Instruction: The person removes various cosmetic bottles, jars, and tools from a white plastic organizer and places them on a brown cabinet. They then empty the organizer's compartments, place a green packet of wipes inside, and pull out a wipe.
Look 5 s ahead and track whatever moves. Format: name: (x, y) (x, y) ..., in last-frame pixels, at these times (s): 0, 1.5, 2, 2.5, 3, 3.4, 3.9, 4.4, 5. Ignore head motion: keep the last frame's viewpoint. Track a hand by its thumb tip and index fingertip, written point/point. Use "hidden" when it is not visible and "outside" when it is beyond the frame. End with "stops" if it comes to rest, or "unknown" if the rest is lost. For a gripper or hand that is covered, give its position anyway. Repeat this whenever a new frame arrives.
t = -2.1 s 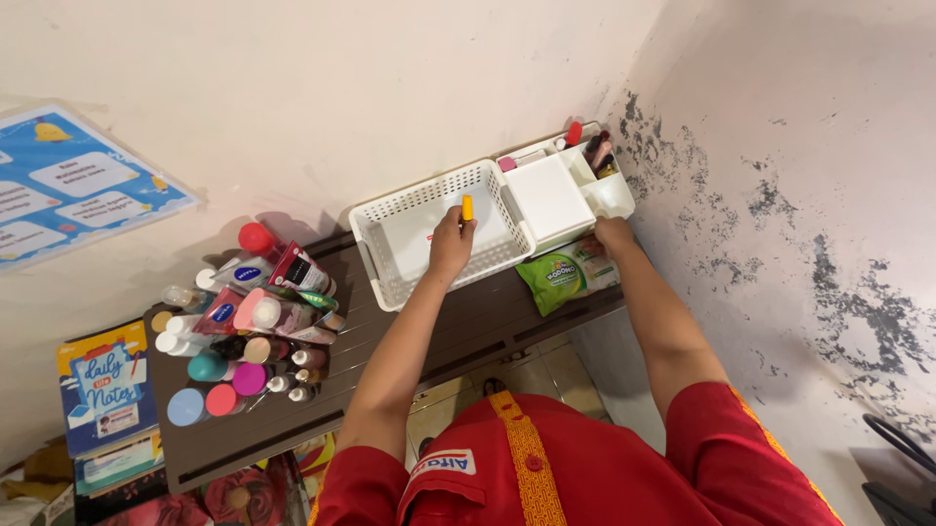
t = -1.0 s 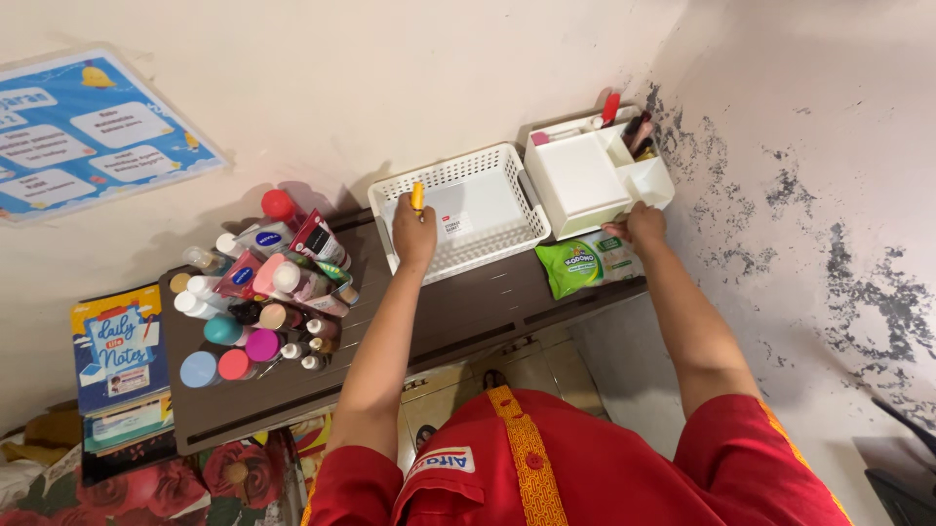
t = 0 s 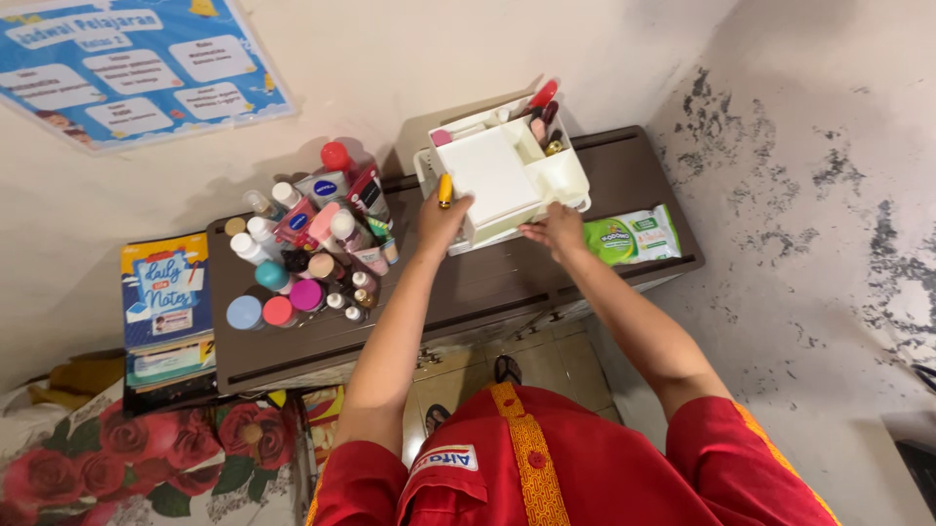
white plastic cosmetic organizer: (507, 171) (462, 182) (467, 182) (450, 181) (420, 176) (415, 202) (404, 228) (346, 239) (270, 274)
yellow cosmetic tube: (445, 190) (395, 254) (400, 232) hidden hidden hidden hidden hidden hidden
peach and black makeup tubes: (541, 126) (541, 126) (541, 126) (541, 126) (541, 126) (454, 153) (441, 166) (471, 109) (380, 298)
left hand: (470, 199)/(462, 193) (400, 261)/(391, 249) (404, 251)/(391, 237) (414, 206)/(390, 201) (368, 199)/(368, 183) (359, 220)/(362, 202) (343, 248)/(347, 226) (282, 271)/(297, 254) (210, 320)/(230, 299)
right hand: (552, 202)/(539, 211) (514, 209)/(508, 217) (519, 206)/(512, 215) (504, 204)/(501, 212) (504, 164)/(527, 184) (438, 177)/(444, 144) (422, 187)/(423, 167) (494, 108)/(497, 109) (381, 281)/(385, 281)

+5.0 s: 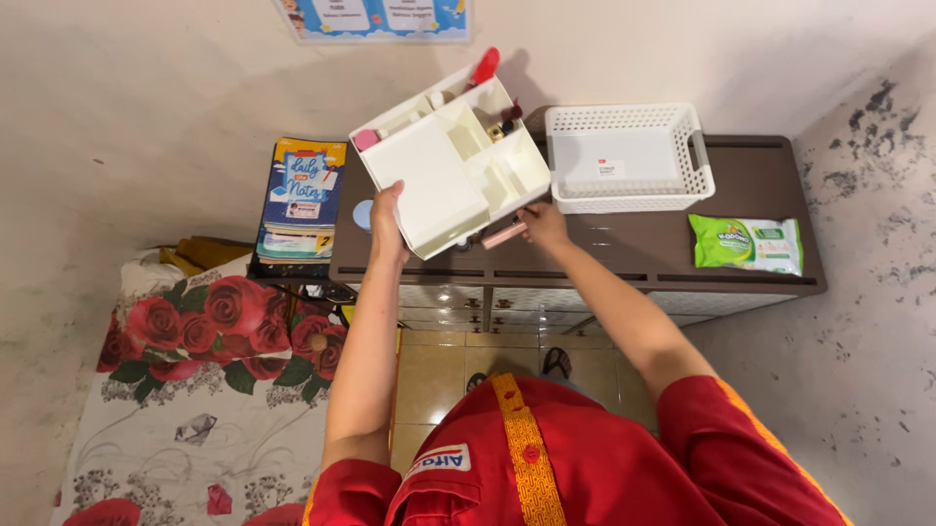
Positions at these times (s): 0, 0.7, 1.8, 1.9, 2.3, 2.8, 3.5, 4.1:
white plastic cosmetic organizer: (450, 164) (442, 189) (498, 174) (503, 168) (506, 151) (488, 133) (464, 129) (463, 129)
bunch of dark red and black-gold lip tubes: (506, 120) (506, 120) (555, 149) (559, 139) (568, 120) (646, 83) (525, 231) (509, 240)
left hand: (396, 186)/(406, 178) (386, 210)/(394, 197) (442, 186)/(442, 164) (447, 180)/(447, 156) (454, 164)/(447, 138) (438, 155)/(429, 135) (414, 159)/(408, 138) (412, 160)/(409, 145)
right hand: (520, 212)/(521, 215) (529, 216)/(528, 210) (551, 163)/(541, 147) (556, 150)/(548, 137) (564, 129)/(560, 119) (651, 86)/(654, 65) (521, 223)/(524, 218) (522, 214)/(527, 208)

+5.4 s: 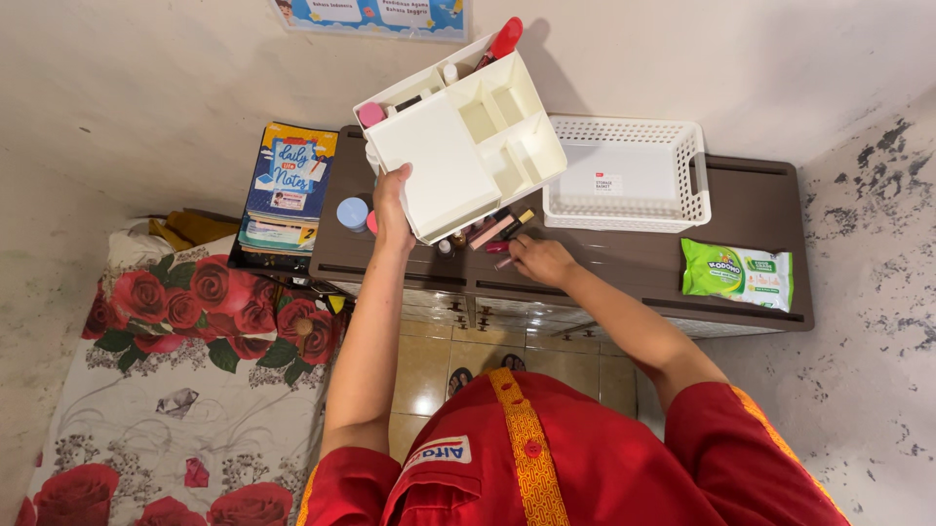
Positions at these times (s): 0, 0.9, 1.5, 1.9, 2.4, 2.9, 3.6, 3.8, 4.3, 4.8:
white plastic cosmetic organizer: (462, 143) (472, 155) (493, 180) (497, 185) (479, 168) (400, 150) (392, 155) (395, 156) (416, 158) (484, 189)
red and white-capped cosmetic tubes: (499, 44) (499, 44) (502, 121) (511, 125) (572, 70) (514, 166) (506, 191) (501, 188) hidden hidden
left hand: (404, 170)/(405, 151) (411, 175)/(421, 161) (435, 190)/(433, 159) (442, 193)/(441, 159) (419, 184)/(423, 161) (346, 188)/(352, 173) (338, 196)/(346, 182) (341, 196)/(349, 183) (359, 195)/(365, 179) (428, 198)/(428, 163)
right hand: (518, 266)/(516, 251) (560, 87)/(566, 67) (503, 129)/(508, 113) (517, 128)/(514, 118) (595, 51)/(596, 38) (525, 164)/(526, 156) (503, 220)/(497, 212) (502, 222)/(494, 210) (527, 204)/(517, 203) (477, 128)/(474, 123)

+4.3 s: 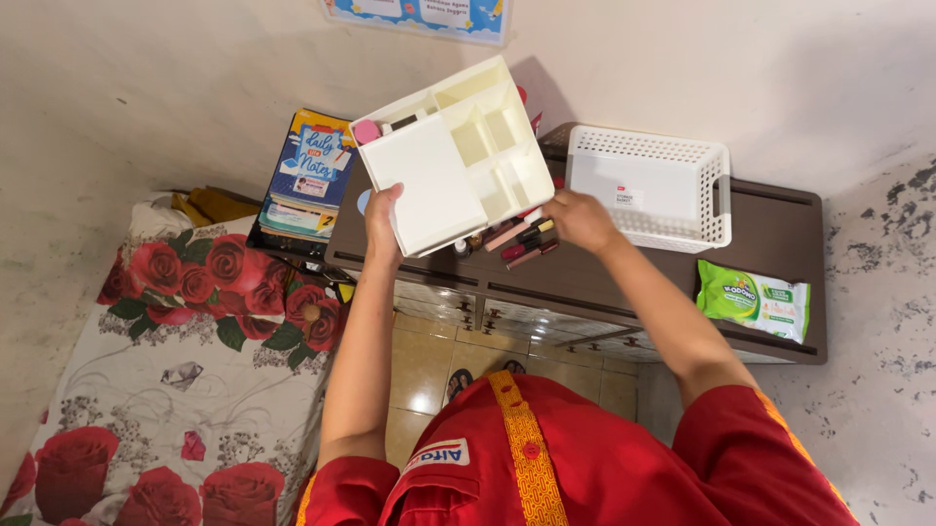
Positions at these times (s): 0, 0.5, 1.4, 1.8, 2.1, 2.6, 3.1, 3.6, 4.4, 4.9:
white plastic cosmetic organizer: (453, 158) (519, 195) (534, 225) (533, 223) (523, 208) (470, 145) (461, 155) (474, 149) (516, 162) (553, 200)
small white square box: (404, 121) (404, 121) (527, 164) (532, 161) (531, 116) (601, 128) (533, 223) (552, 269) (571, 269) (571, 269)
pink cosmetic tube: (366, 131) (366, 131) (366, 131) (366, 131) (366, 131) (366, 131) (366, 131) (366, 131) (366, 131) (497, 145)
left hand: (394, 190)/(400, 174) (463, 199)/(466, 164) (480, 213)/(482, 182) (475, 209)/(477, 178) (458, 197)/(469, 190) (403, 161)/(416, 158) (395, 176)/(412, 173) (409, 172)/(426, 171) (456, 178)/(461, 170) (496, 201)/(492, 173)
right hand: (558, 213)/(548, 211) (523, 134)/(521, 129) (535, 154)/(506, 154) (551, 176)/(506, 149) (569, 137)/(532, 84) (597, 141)/(623, 114) (532, 236)/(537, 212) (567, 289)/(565, 249) (642, 244)/(642, 238) (520, 146)/(494, 144)

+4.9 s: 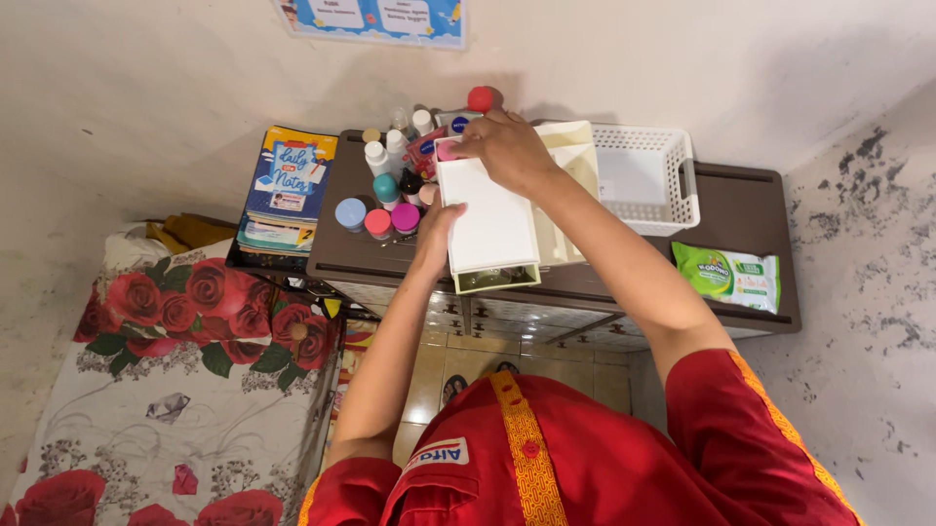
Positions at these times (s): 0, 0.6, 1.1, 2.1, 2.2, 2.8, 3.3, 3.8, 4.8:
white plastic cosmetic organizer: (515, 202) (531, 200) (541, 198) (486, 151) (496, 153) (531, 165) (544, 162) (565, 149) (787, 175)
pink cosmetic tube: (448, 150) (466, 142) (477, 137) (594, 258) (583, 260) (574, 252) (582, 253) (572, 242) (572, 242)
left hand: (460, 207)/(454, 181) (470, 204)/(459, 172) (485, 206)/(470, 170) (427, 172)/(440, 163) (434, 173)/(447, 164) (466, 177)/(479, 175) (480, 174)/(492, 175) (502, 166)/(516, 164) (697, 184)/(678, 179)
right hand: (477, 151)/(451, 151) (485, 137)/(491, 141) (468, 143)/(511, 111) (604, 252)/(600, 248) (591, 259)/(590, 248) (580, 269)/(580, 242) (589, 270)/(587, 246) (622, 245)/(628, 213) (775, 228)/(765, 225)

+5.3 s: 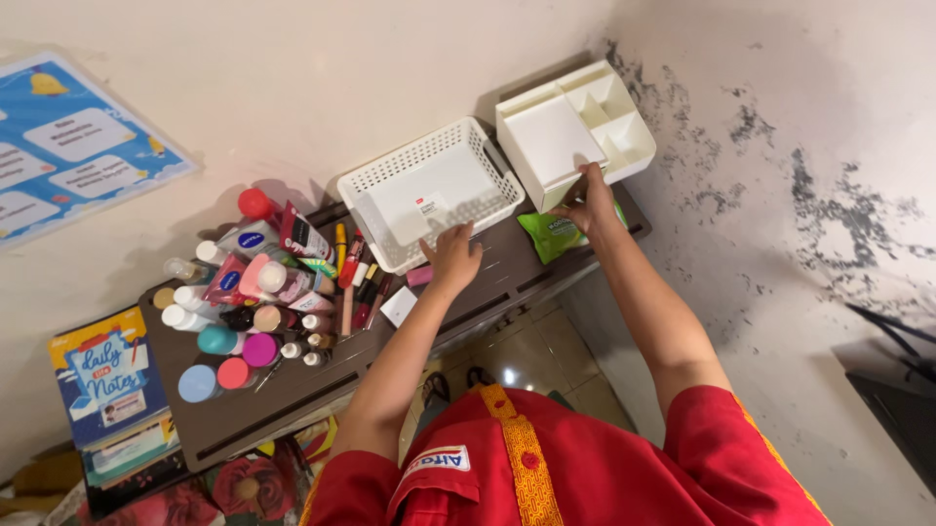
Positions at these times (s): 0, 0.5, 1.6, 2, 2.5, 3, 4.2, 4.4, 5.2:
white plastic cosmetic organizer: (575, 133) (559, 136) stops
green packet of wipes: (567, 228) (567, 228) (575, 220) (553, 247) (518, 254) (520, 261) (522, 269) stops
cream organizer drawer: (565, 190) (565, 190) (565, 190) (565, 190) (562, 183) (561, 191) (562, 209) stops
small clear plastic bag: hidden hidden hidden hidden hidden hidden (556, 199) (561, 198) (589, 208)
left hand: (478, 246)/(468, 223) (477, 245)/(471, 223) (479, 241)/(477, 222) (500, 238)/(498, 220) (516, 288)/(529, 261) (504, 270)/(514, 241) (500, 226)/(504, 201) (498, 223)/(499, 201) (545, 206)/(545, 213)
right hand: (584, 167)/(574, 173) (570, 161)/(566, 168) (583, 247)/(565, 204) (553, 279)/(535, 236) (561, 199)/(566, 190) (560, 185)/(557, 193) (557, 214)/(569, 198) (558, 199)/(575, 189) (599, 205)/(602, 207)

